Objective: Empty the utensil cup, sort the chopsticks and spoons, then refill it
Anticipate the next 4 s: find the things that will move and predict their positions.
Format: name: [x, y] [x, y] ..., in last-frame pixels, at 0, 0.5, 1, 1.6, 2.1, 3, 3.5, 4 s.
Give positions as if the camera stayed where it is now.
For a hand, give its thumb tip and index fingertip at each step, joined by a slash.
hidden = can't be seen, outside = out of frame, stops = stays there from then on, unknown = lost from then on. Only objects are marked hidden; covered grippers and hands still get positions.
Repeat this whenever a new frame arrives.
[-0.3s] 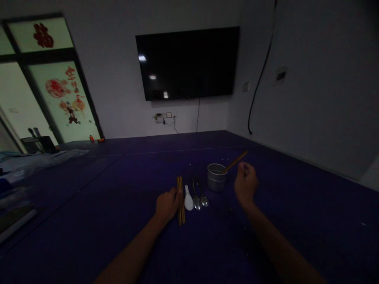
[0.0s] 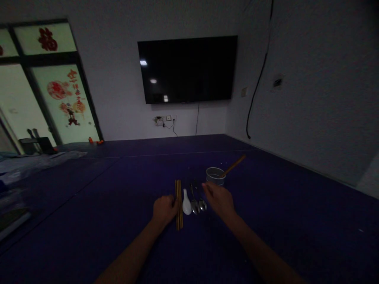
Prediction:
right hand: [203, 184]/[204, 191] [191, 201]/[192, 206] stops

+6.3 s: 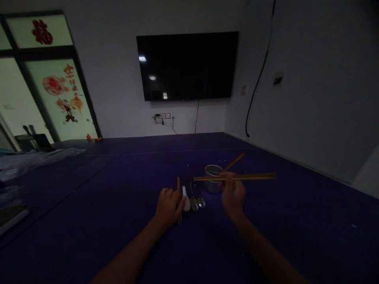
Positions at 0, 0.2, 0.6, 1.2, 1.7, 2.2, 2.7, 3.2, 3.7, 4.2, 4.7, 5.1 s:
pair of wooden chopsticks: [232, 163] [232, 163] [232, 163] [226, 164] [230, 163] [232, 163] [225, 161] [218, 160] [219, 161] [214, 160] stops
pair of wooden chopsticks: [235, 177] [245, 175] [234, 166] [232, 165] [230, 165] [235, 165] [229, 162] [224, 161] [222, 161] [217, 160] stops
left hand: [183, 198]/[182, 200] [181, 195]/[181, 197] [181, 194]/[180, 197] [180, 195]/[179, 198] [181, 195]/[179, 199] [181, 196]/[180, 199] [181, 196]/[179, 200] [181, 196]/[179, 200] [181, 196]/[179, 200] [180, 196]/[178, 200] [179, 199]/[176, 204] [183, 207]/[176, 210]
right hand: [229, 175]/[218, 177] [241, 171]/[231, 171] [226, 167]/[223, 172] stops

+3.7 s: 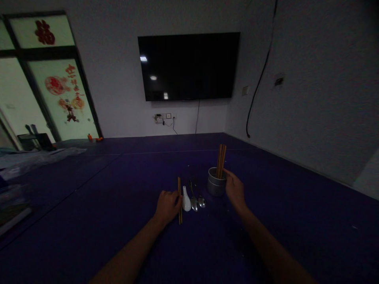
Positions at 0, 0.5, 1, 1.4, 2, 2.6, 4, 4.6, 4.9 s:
pair of wooden chopsticks: [180, 200] [180, 200] [180, 200] [180, 199] [179, 199] [171, 198] [170, 193] [177, 186] [196, 188]
left hand: [181, 196]/[179, 200] [180, 196]/[178, 200] [180, 199]/[177, 204] [184, 207]/[177, 210] [182, 208]/[176, 211] [174, 198]/[168, 202] [170, 199]/[167, 201] [176, 195]/[173, 197] [188, 202]/[185, 204]
right hand: [228, 175]/[221, 169] [227, 173]/[224, 167] [228, 172]/[224, 166] [234, 172]/[230, 166] [210, 187]/[202, 180] [205, 190]/[197, 184] [203, 190]/[195, 184] [200, 188]/[195, 183] [196, 186]/[192, 191]

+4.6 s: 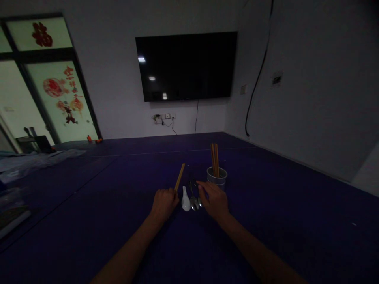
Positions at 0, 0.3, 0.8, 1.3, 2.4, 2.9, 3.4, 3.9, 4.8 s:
pair of wooden chopsticks: [176, 187] [196, 188] [207, 181] [244, 160] [225, 161] [225, 162] [222, 161] [220, 161] hidden
left hand: [175, 195]/[172, 198] [188, 203]/[184, 204] [188, 204]/[185, 203] [184, 199]/[182, 199] [184, 200]/[183, 199] stops
right hand: [200, 188]/[195, 184] [195, 186]/[192, 192] [207, 180]/[201, 184] [240, 161]/[234, 163] [224, 170]/[219, 169] [225, 171]/[221, 169] [223, 175]/[219, 163] [223, 174]/[218, 165] [222, 172]/[217, 165]

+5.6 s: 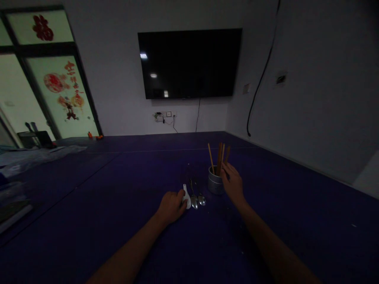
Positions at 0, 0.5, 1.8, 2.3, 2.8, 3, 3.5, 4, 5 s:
right hand: [222, 171]/[219, 163] [222, 171]/[219, 164] [218, 171]/[214, 169] [218, 172]/[214, 169] [219, 171]/[215, 168] [219, 171]/[215, 167] [220, 171]/[216, 163] [203, 183]/[200, 182] [194, 200]/[190, 198]

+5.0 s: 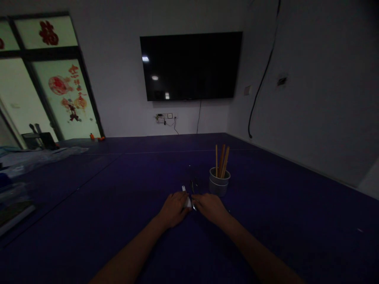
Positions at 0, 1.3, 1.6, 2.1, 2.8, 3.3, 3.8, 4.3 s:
white ceramic soup spoon: [187, 199] [184, 195] [187, 188] [196, 200] [200, 181] [233, 170] [229, 175] [226, 173]
left hand: [189, 209]/[190, 196] [188, 206]/[192, 197] [189, 202]/[192, 189] [192, 213]/[198, 197] [183, 195]/[186, 189] [186, 197]/[187, 190] stops
right hand: [195, 202]/[191, 200] [194, 200]/[190, 198] [197, 196]/[192, 185] [204, 191]/[194, 186] [208, 180]/[205, 181] [237, 169]/[237, 171] [230, 172]/[227, 171] [226, 173]/[227, 171]

